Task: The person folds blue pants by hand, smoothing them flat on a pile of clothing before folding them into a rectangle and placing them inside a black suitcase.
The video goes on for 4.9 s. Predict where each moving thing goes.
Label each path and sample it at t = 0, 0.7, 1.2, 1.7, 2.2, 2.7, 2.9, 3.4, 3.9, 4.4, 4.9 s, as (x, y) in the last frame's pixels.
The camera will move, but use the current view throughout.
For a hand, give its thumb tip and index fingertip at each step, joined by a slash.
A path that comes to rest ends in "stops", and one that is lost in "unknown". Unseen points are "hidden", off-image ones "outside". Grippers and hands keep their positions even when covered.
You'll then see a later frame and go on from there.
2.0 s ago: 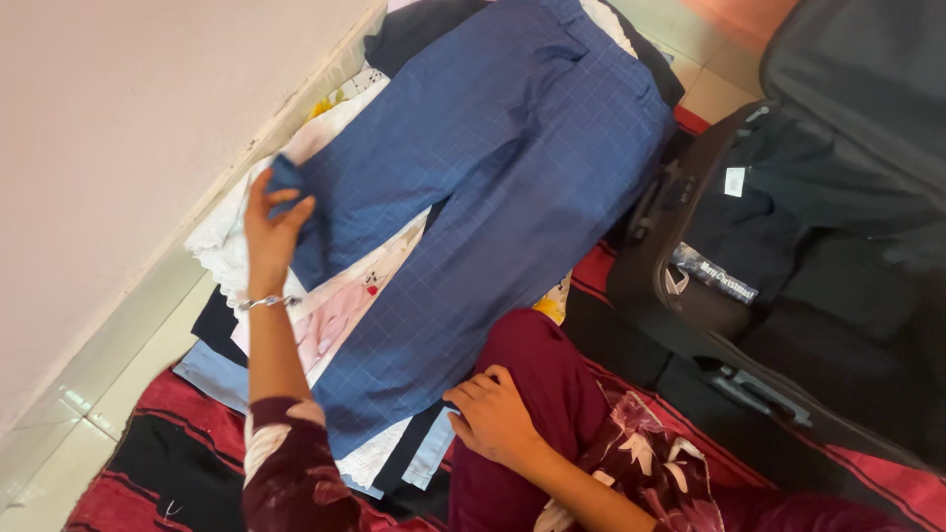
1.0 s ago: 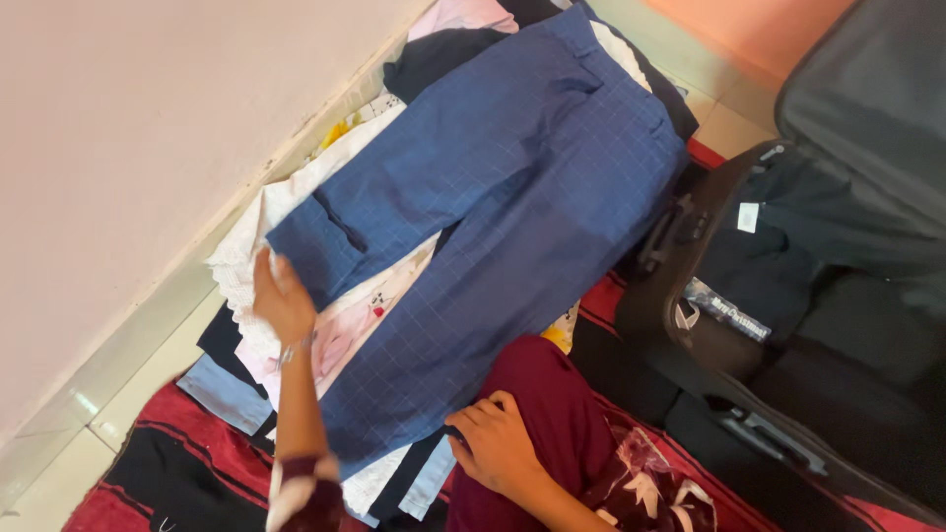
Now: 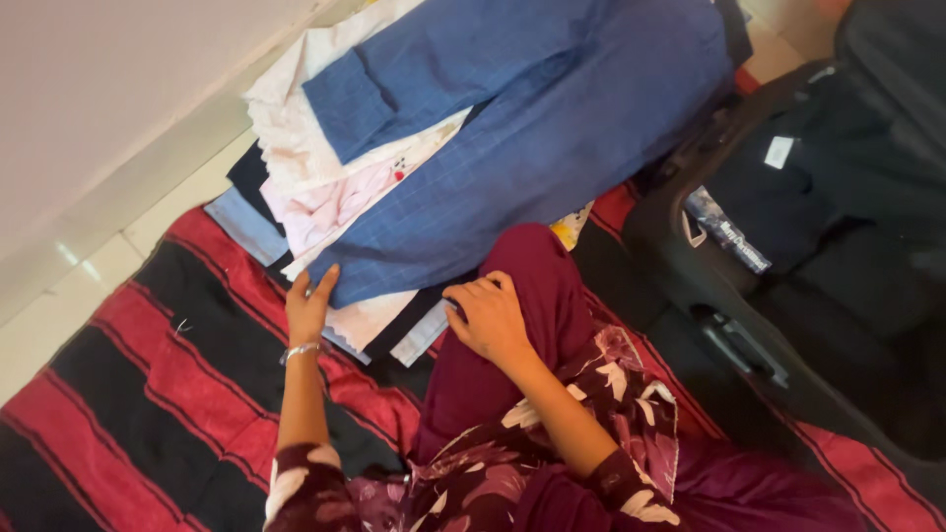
blue checked pants: (532, 111) (531, 104) (530, 110) (528, 110) (534, 103) (548, 109) (546, 111) (546, 109) (554, 106) (563, 76) (576, 15)
left hand: (331, 272)/(315, 263) (345, 277)/(338, 260) (340, 287)/(329, 264) (315, 308)/(293, 287) (331, 277)/(314, 281) (356, 240)/(326, 227) (413, 213)/(384, 192) (386, 244)/(367, 240) (396, 243)/(384, 236) (440, 154)/(428, 148) (560, 103)/(554, 88)
right hand: (448, 308)/(449, 295) (449, 308)/(452, 295) (449, 307)/(451, 293) (448, 307)/(450, 294) (451, 306)/(452, 295) (455, 306)/(456, 295) (454, 308)/(455, 298) (440, 288)/(446, 252) (411, 303)/(434, 257) (485, 217)/(479, 190) (606, 126)/(620, 122)

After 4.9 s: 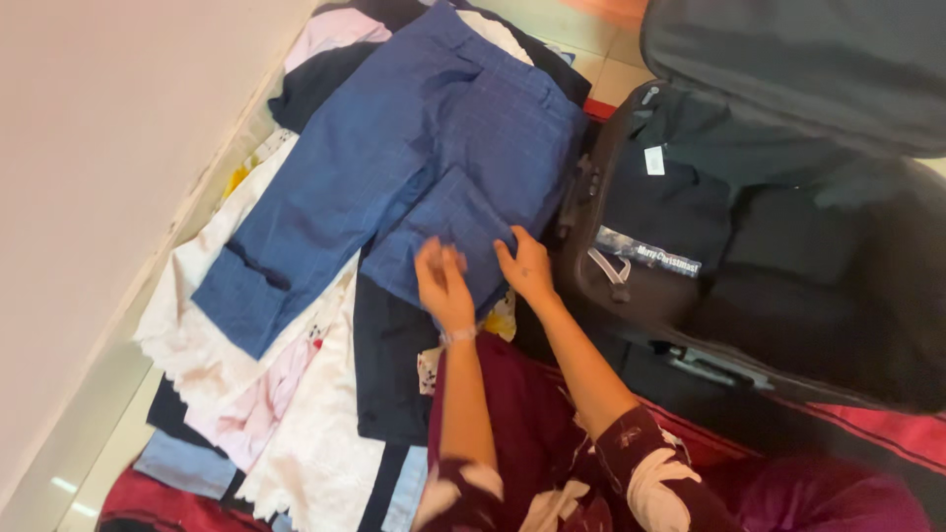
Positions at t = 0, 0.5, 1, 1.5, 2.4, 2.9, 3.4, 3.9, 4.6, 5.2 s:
blue checked pants: (421, 170) (426, 168) (420, 171) (422, 177) (424, 179) (425, 176) (426, 173) (439, 151) stops
left hand: (445, 246)/(433, 234) (418, 269)/(413, 262) (407, 279)/(406, 276) (399, 283)/(398, 280) (232, 316)/(227, 332) (212, 312)/(206, 320) (214, 278)/(205, 272) (306, 94)/(280, 87) (406, 105)/(363, 88) (393, 116)/(373, 90)
right hand: (498, 240)/(509, 227) (473, 198)/(484, 195) (491, 163)/(506, 143) (436, 240)/(454, 210) (373, 384)/(370, 377) (382, 383)/(371, 377) (378, 386)/(373, 380) (372, 387)/(374, 379) (374, 381)/(351, 354) (381, 377)/(351, 346)

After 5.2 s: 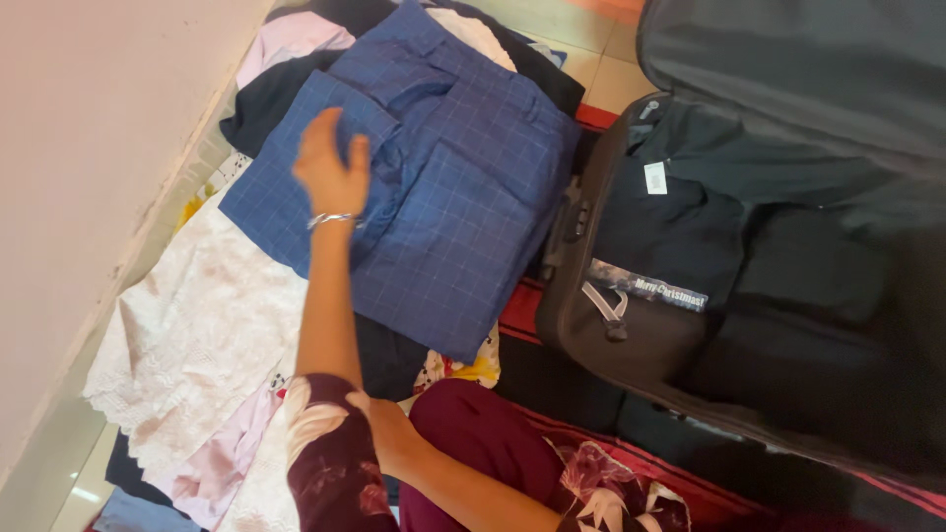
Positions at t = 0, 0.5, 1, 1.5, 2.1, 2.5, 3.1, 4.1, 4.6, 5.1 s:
blue checked pants: (411, 177) (411, 180) (412, 188) (418, 204) (434, 207) (438, 212) (438, 213) (404, 288) (375, 330) (378, 325)
left hand: (361, 142)/(336, 113) (246, 203)/(224, 218) (244, 203)/(237, 182) (292, 227)/(295, 199) (434, 342)/(451, 326) (441, 354)/(448, 348) (456, 364)/(470, 338) (294, 449)/(305, 431) (313, 488)/(313, 468) (284, 480)/(288, 467)
right hand: (354, 439)/(320, 405) (349, 440)/(350, 429) (358, 428)/(350, 419) (410, 89)/(369, 121) (481, 166)/(478, 164) (503, 187)/(521, 177) (507, 194)/(518, 188) (450, 306)/(468, 290) (492, 311)/(498, 313) (503, 287)/(502, 285)

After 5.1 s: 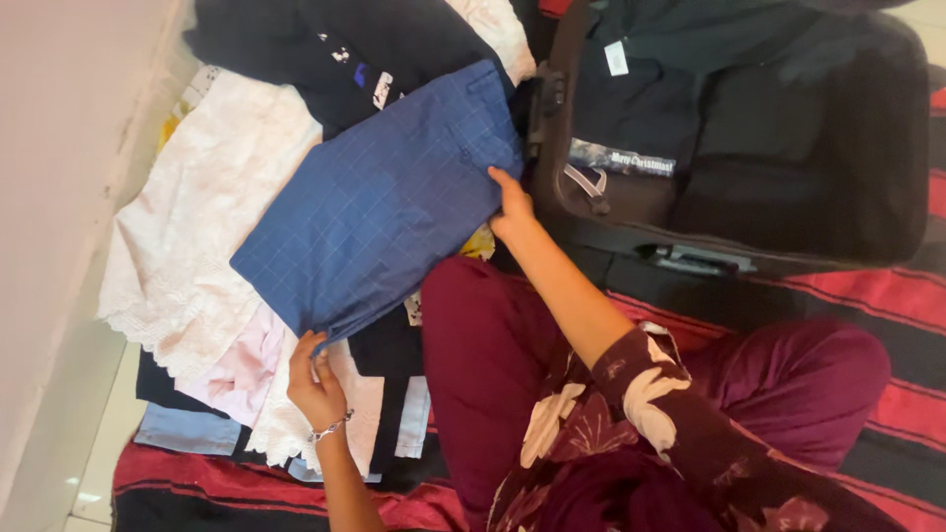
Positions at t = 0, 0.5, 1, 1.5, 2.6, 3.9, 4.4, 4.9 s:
blue checked pants: (381, 204) (347, 199) (259, 169) (331, 230) (303, 237) (261, 269) (264, 270) (279, 270)
left hand: (318, 350)/(319, 339) (176, 332)/(174, 319) (125, 379)/(121, 365) (296, 392)/(297, 378) (333, 163)/(312, 147) (317, 206)/(292, 189) (305, 203)/(277, 184) (313, 172)/(304, 154)
right hand: (491, 170)/(490, 174) (472, 121)/(459, 114) (416, 96)/(414, 69) (460, 169)/(474, 148) (419, 171)/(415, 146) (356, 244)/(344, 213) (353, 243)/(353, 209) (371, 217)/(394, 204)

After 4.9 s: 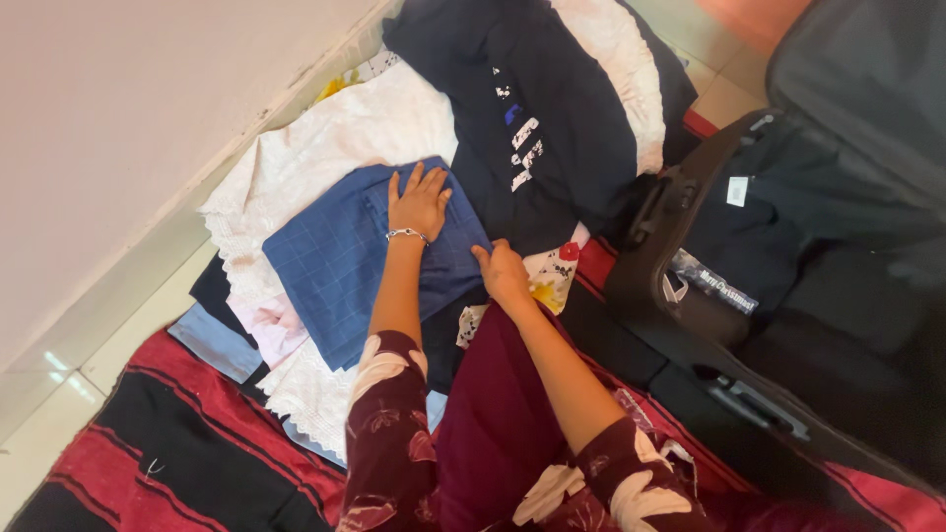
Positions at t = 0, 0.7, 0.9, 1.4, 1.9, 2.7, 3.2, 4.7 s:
blue checked pants: (377, 259) (372, 257) (365, 257) (341, 272) (377, 276) (367, 280) (375, 276) (411, 306)
left hand: (446, 190)/(444, 172) (403, 230)/(361, 215) (380, 244)/(346, 231) (348, 276)/(361, 246) (352, 296)/(375, 267) (367, 309)/(347, 288) (394, 247)/(367, 215) (399, 347)/(392, 329)
right hand: (475, 247)/(496, 244) (471, 253)/(486, 241) (448, 261)/(458, 248) (394, 299)/(403, 270) (411, 286)/(414, 273) (397, 305)/(424, 272) (403, 300)/(430, 274) (434, 342)/(443, 280)

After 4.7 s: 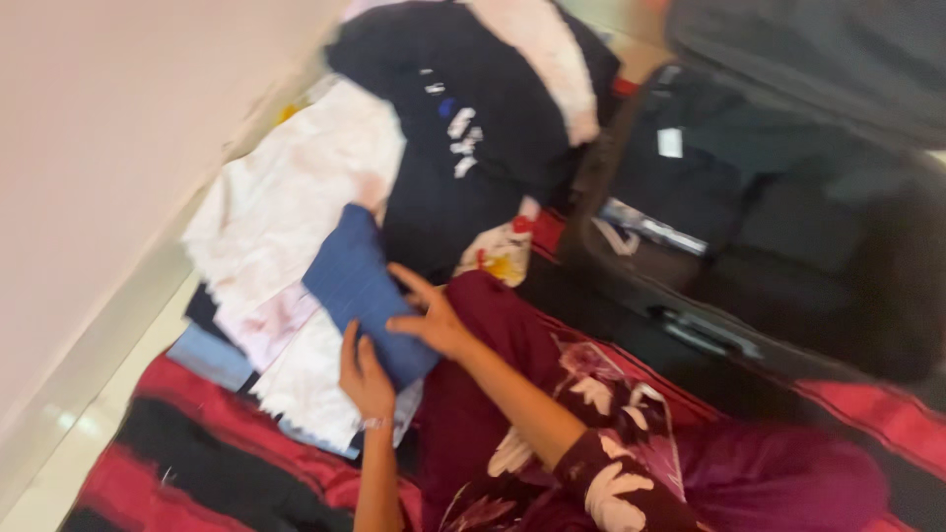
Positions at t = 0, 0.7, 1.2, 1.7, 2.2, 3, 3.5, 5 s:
blue checked pants: (370, 299) (587, 328) (658, 363) (673, 292) (759, 279) (806, 204) (843, 191) (813, 199)
left hand: (363, 339)/(355, 323) (516, 300)/(549, 286) (577, 327)/(581, 299) (637, 280)/(640, 242) (674, 233)/(697, 227) (779, 191)/(751, 178) (822, 198)/(827, 150) (775, 238)/(797, 194)
right hand: (394, 328)/(397, 271) (669, 378)/(661, 298) (739, 414)/(708, 345) (745, 410)/(704, 355) (814, 357)/(816, 334) (875, 245)/(932, 231) (892, 210)/(945, 185) (820, 232)/(869, 202)

